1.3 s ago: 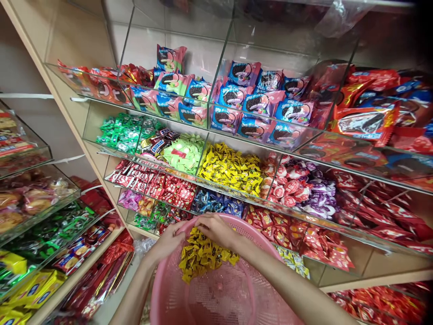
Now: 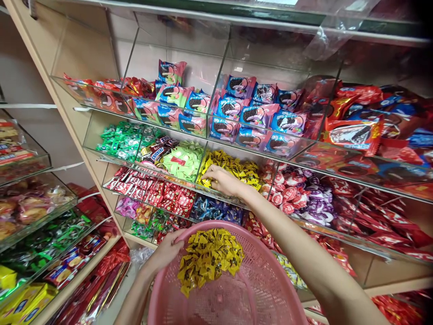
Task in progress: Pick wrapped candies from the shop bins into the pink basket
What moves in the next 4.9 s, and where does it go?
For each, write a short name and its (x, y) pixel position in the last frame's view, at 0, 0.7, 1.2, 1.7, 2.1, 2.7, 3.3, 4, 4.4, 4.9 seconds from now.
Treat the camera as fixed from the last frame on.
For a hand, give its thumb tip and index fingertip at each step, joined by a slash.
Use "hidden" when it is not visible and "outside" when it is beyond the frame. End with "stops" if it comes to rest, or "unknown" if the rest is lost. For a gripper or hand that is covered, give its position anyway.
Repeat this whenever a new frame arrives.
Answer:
pink plastic basket: (225, 283) (226, 287) (227, 287) (225, 286) (225, 285) (225, 286) (223, 283) (223, 281) (224, 274) (228, 273)
yellow wrapped candy: hidden hidden (213, 181) (214, 229) hidden hidden hidden hidden hidden hidden
left hand: (183, 242)/(189, 229) (183, 242)/(189, 229) (183, 243)/(189, 229) (183, 242)/(191, 229) (183, 243)/(189, 230) (183, 243)/(188, 230) (183, 242)/(190, 229) (186, 242)/(193, 229) (189, 240)/(198, 227) (188, 240)/(194, 227)
right hand: (214, 183)/(201, 181) (215, 183)/(210, 178) (211, 182)/(210, 180) (214, 234)/(210, 229) (219, 230)/(211, 225) (217, 230)/(204, 228) (225, 228)/(214, 216) (229, 227)/(226, 222) (228, 218)/(220, 211) (208, 185)/(213, 179)

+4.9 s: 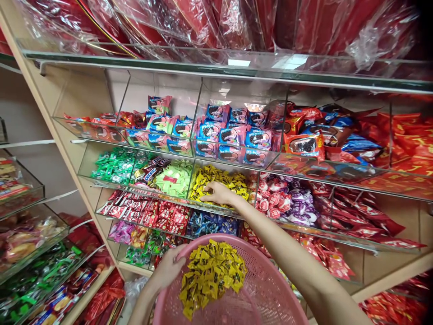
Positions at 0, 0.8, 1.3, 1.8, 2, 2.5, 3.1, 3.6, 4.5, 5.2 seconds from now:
pink plastic basket: (227, 289) (229, 296) (229, 299) (229, 302) (229, 303) (229, 303) (229, 302) (228, 301) (227, 304) (228, 298)
yellow wrapped candy: hidden hidden (214, 192) (211, 238) (213, 251) hidden hidden hidden hidden hidden
right hand: (201, 200)/(205, 193) (207, 199)/(204, 190) (214, 196)/(211, 191) (217, 248)/(211, 238) (214, 258)/(208, 249) (212, 260)/(207, 257) (217, 251)/(212, 248) (252, 253)/(253, 258) (309, 283)/(310, 283) (297, 281)/(296, 281)

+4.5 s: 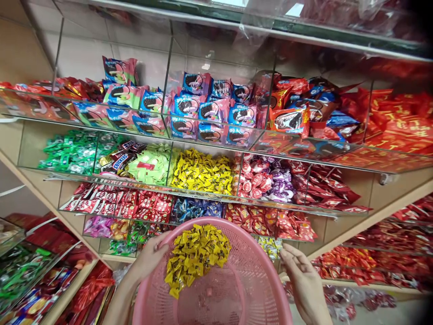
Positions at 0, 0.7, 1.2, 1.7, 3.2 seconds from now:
pink plastic basket: (212, 281) (213, 275) (215, 279) (228, 292) (301, 298)
left hand: (168, 245)/(177, 232) (165, 250)/(174, 233) (166, 252)/(176, 234) (182, 252)/(191, 235) (240, 273)/(236, 261)
right hand: (285, 252)/(285, 252) (274, 251)/(273, 250) (283, 254)/(286, 252) (304, 274)/(302, 276) (356, 269)/(353, 250)

